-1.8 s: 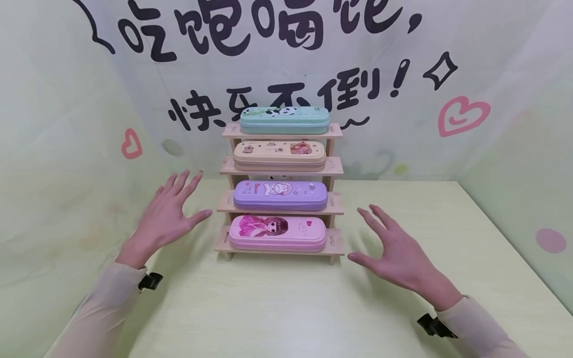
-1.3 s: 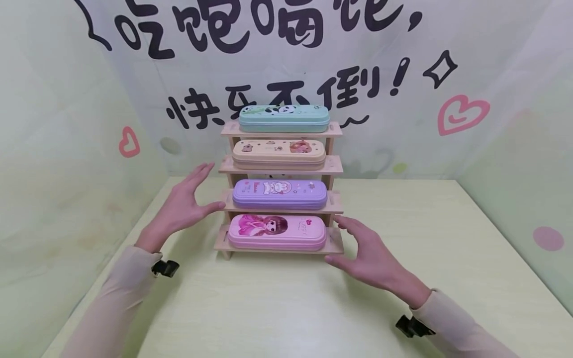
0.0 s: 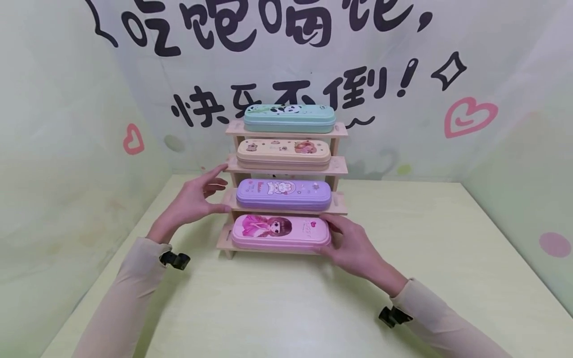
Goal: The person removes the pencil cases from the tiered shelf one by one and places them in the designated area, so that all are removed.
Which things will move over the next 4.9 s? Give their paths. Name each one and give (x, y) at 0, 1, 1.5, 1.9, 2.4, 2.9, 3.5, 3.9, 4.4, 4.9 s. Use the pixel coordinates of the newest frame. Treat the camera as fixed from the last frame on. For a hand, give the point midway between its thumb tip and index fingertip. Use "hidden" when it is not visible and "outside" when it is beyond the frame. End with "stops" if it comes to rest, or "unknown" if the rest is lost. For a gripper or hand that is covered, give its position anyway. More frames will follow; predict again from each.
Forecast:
pink pencil case with girl picture: (281, 231) (284, 234) (286, 236) (295, 238) (319, 238) (349, 239) (380, 241) (398, 237) (405, 220) (404, 207)
right hand: (318, 234) (316, 234) (318, 237) (327, 239) (351, 239) (383, 241) (418, 242) (438, 239) (442, 222) (436, 208)

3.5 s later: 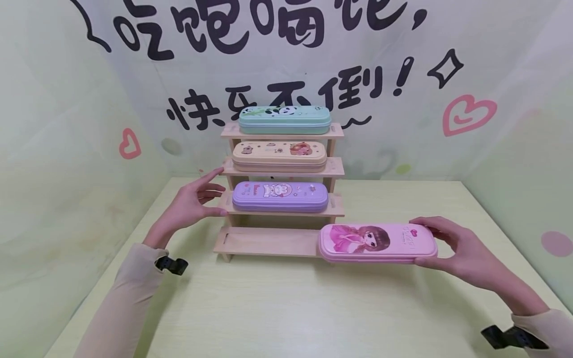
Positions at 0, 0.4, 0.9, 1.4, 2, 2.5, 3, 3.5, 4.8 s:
pink pencil case with girl picture: (378, 243) (396, 238) (404, 221) (403, 207) (401, 199) stops
right hand: (416, 244) (436, 240) (441, 222) (435, 208) (431, 198) (428, 197) (428, 198) (428, 197) (422, 211)

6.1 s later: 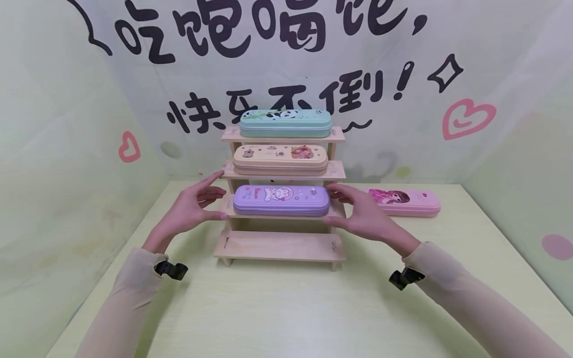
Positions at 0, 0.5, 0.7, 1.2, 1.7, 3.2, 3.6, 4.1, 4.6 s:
purple pencil case with bunny picture: (281, 200) (281, 200) (280, 200) (282, 200) (285, 203) (294, 206) (301, 206) (320, 208) (348, 210)
right hand: (326, 204) (321, 204) (319, 205) (314, 203) (317, 204) (327, 205) (336, 206) (355, 209) (384, 212)

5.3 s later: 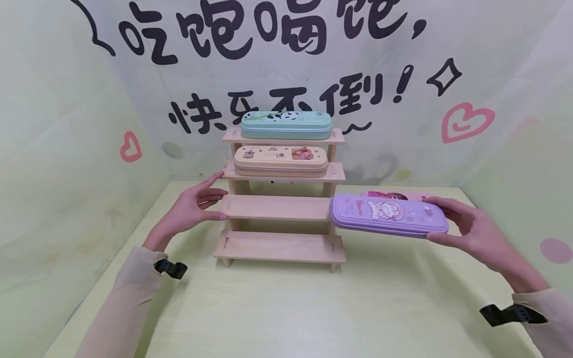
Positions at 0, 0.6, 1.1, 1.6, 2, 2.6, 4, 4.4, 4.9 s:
purple pencil case with bunny picture: (389, 216) (411, 220) (413, 226) stops
right hand: (431, 221) (452, 224) (450, 230) (447, 229) (445, 229) (444, 230) (446, 228) (454, 223) (421, 217)

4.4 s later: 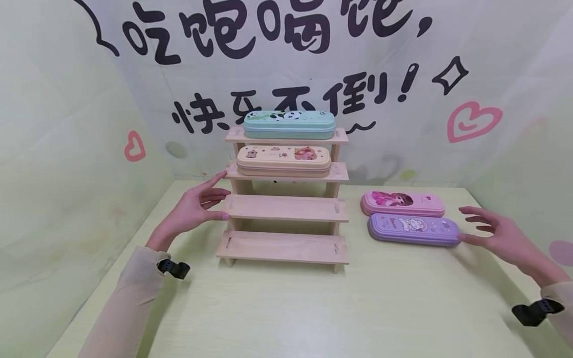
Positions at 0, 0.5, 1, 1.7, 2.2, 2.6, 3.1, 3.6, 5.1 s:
cream pencil case with cartoon animals: (284, 159) (284, 159) (284, 159) (284, 159) (284, 159) (283, 161) (284, 163) (286, 163) (295, 170)
right hand: (460, 225) (426, 218) (374, 200) (334, 170) (321, 161) (315, 160) (316, 161) (315, 161) (330, 168)

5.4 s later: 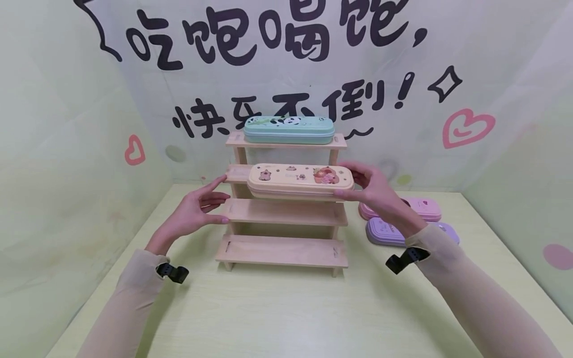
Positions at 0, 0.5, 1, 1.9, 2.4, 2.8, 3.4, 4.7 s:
cream pencil case with cartoon animals: (300, 180) (312, 195) (330, 207) (372, 229) (401, 244) (417, 252) (429, 259) (428, 260)
right hand: (337, 179) (350, 193) (369, 207) (415, 229) (445, 247) (461, 254) (470, 261) (468, 261)

